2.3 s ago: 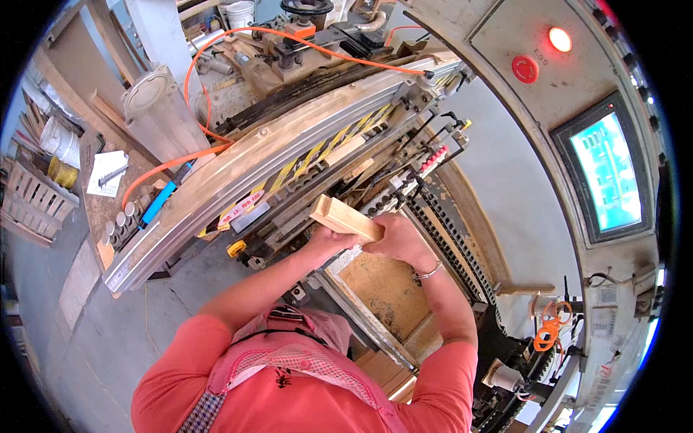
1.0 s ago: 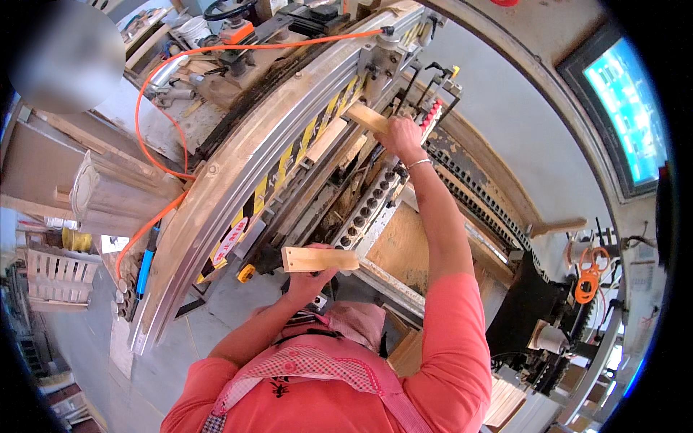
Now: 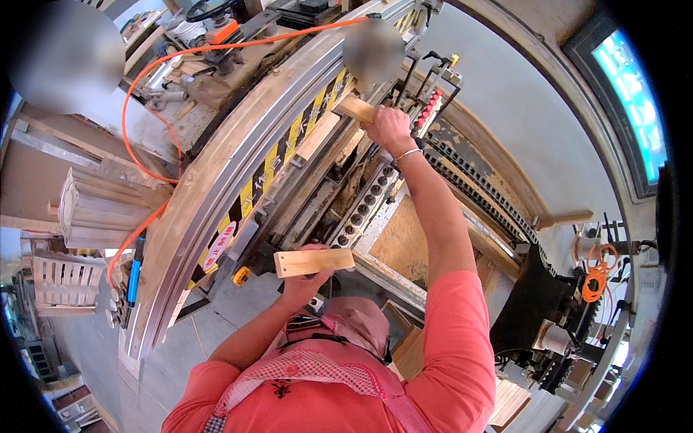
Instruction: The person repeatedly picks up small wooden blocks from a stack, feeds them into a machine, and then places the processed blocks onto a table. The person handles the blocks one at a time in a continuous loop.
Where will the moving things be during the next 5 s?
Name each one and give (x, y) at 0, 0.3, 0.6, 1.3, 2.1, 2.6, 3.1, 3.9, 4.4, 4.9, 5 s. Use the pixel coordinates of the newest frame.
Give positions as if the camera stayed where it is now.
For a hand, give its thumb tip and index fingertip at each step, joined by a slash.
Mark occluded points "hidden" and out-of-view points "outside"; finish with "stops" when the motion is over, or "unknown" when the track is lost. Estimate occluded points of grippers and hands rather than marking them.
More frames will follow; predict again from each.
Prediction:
small wooden block: (314, 262) (312, 260) (310, 260) (279, 285) (175, 338) (155, 324) (164, 309) (160, 313) (155, 308) hidden hidden
small wooden block: (362, 111) (363, 111) (364, 113) (369, 109) (376, 104) (419, 208) (406, 267) (407, 263) (392, 193) (372, 120) (372, 118)
left hand: (331, 269)/(321, 248) (330, 269)/(321, 248) (330, 269)/(321, 248) (305, 290)/(301, 267) (180, 334)/(179, 330) (159, 322)/(158, 319) (171, 308)/(170, 305) (170, 316)/(170, 312) (215, 324)/(214, 318) (290, 302)/(291, 292) (306, 290)/(306, 275)
right hand: (364, 125)/(382, 118) (364, 125)/(381, 119) (364, 124)/(382, 119) (368, 122)/(387, 113) (374, 114)/(391, 105) (422, 234)/(433, 221) (412, 299)/(421, 291) (414, 303)/(422, 300) (433, 280)/(444, 282) (402, 153)/(412, 138) (390, 136)/(398, 119)

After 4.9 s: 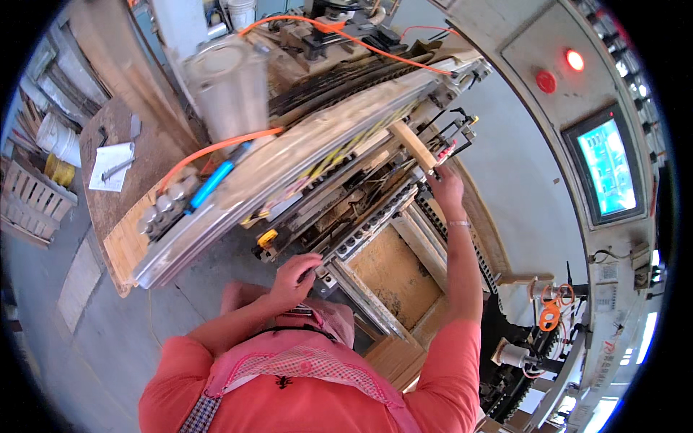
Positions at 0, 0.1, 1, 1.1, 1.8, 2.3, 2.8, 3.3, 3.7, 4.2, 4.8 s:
small wooden block: (413, 145) (412, 143) (399, 141) (400, 141) (399, 140) (398, 139) (397, 139) (396, 139) (395, 138) (405, 139) (412, 144)
left hand: (313, 273)/(319, 263) (329, 266)/(335, 250) (318, 267)/(320, 247) (318, 267)/(319, 248) (317, 269)/(320, 250) (317, 270)/(319, 251) (317, 270)/(320, 251) (322, 269)/(324, 249) (317, 271)/(320, 250) (311, 260)/(317, 241) (314, 244)/(323, 226)
right hand: (428, 177)/(438, 168) (421, 162)/(430, 151) (404, 160)/(413, 155) (404, 158)/(414, 154) (405, 159)/(414, 154) (403, 157)/(413, 153) (401, 157)/(412, 152) (401, 156)/(410, 152) (399, 156)/(409, 151) (399, 154)/(412, 150) (413, 417)/(413, 419)

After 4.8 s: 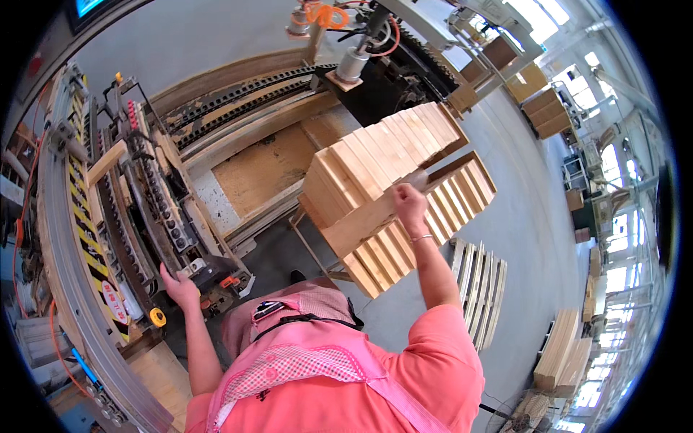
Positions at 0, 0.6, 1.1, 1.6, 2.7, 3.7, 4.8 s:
small wooden block: (106, 162) (106, 162) (106, 162) (106, 162) (106, 162) (107, 171) (178, 270)
small wooden block: hidden (472, 186) (471, 182) (467, 185) (304, 225) (106, 163) (107, 165)
left hand: (177, 273)/(161, 262) (163, 277)/(149, 268) (162, 277)/(147, 269) (165, 278)/(150, 269) (188, 270)/(171, 261) (192, 273)/(175, 267) (195, 263)/(176, 264)
right hand: (395, 188)/(398, 188) (470, 204)/(475, 199) (469, 198)/(473, 191) (467, 194)/(472, 186) (326, 231)/(311, 211) (120, 162)/(118, 151) (122, 165)/(122, 150)

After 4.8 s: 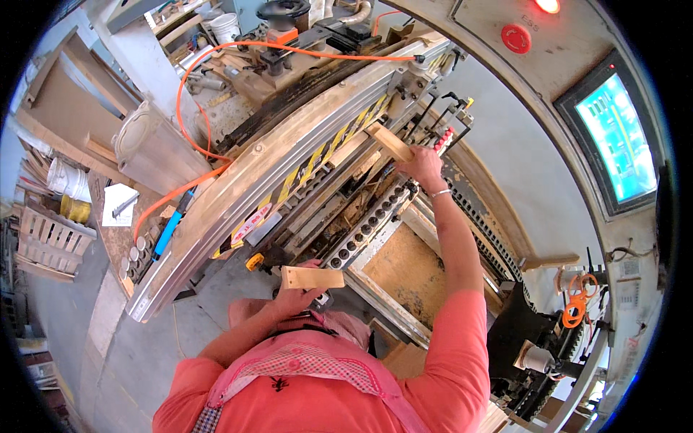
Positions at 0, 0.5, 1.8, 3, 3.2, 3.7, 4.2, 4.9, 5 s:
right hand: (397, 166)/(411, 158) (392, 162)/(405, 154) (388, 154)/(398, 149) stops

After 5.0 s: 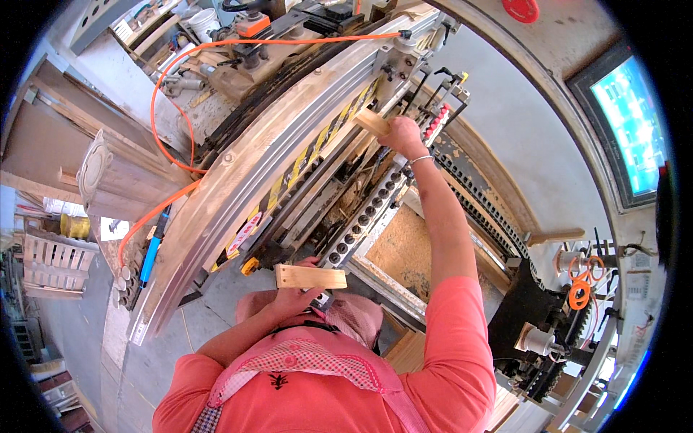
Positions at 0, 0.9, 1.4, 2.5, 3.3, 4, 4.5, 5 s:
small wooden block: (311, 277) (311, 278) (309, 279) (309, 279) (310, 275) (160, 331) (157, 301) (156, 301)
small wooden block: (375, 123) (373, 124) (377, 119) (372, 119) (389, 113) (412, 104) (441, 225) (432, 253)
left hand: (322, 289)/(315, 268) (322, 290)/(315, 268) (319, 290)/(314, 269) (320, 290)/(314, 270) (323, 288)/(315, 266) (158, 334)/(155, 331) (155, 304)/(155, 301) (154, 304)/(154, 301)
right hand: (380, 140)/(392, 132) (381, 140)/(391, 133) (387, 137)/(397, 128) (384, 133)/(395, 127) (386, 128)/(400, 123) (398, 132)/(407, 117) (416, 269)/(423, 260) (412, 301)/(417, 295)

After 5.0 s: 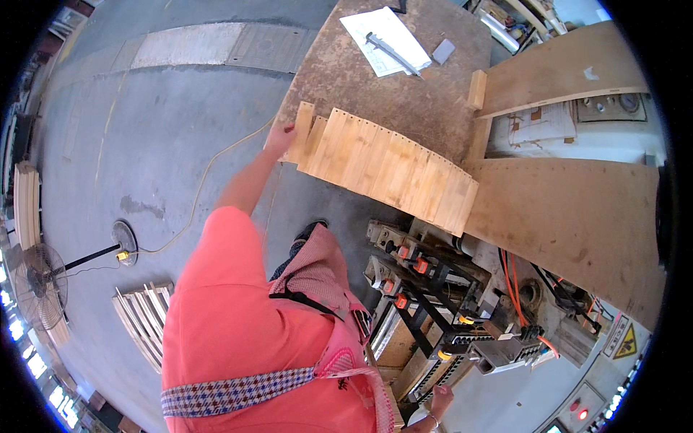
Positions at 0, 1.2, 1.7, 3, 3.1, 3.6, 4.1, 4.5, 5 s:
small wooden block: (299, 132) (226, 136) (310, 142) hidden hidden hidden hidden hidden hidden
small wooden block: (457, 376) (455, 376) (457, 374) (530, 336) stops
left hand: (296, 132)/(296, 127) (233, 145)/(231, 144) (307, 142)/(307, 138) (414, 299)/(418, 296) (438, 323)/(445, 321) (451, 341)/(463, 344) (453, 337)/(466, 339) (455, 318)/(462, 309) (458, 306)/(462, 303)
right hand: (436, 387)/(440, 387) (425, 391)/(429, 390) (424, 391)/(429, 390) (415, 385)/(414, 387) (397, 387)/(396, 389) (302, 399)/(301, 399) (288, 414)/(287, 418) outside outside

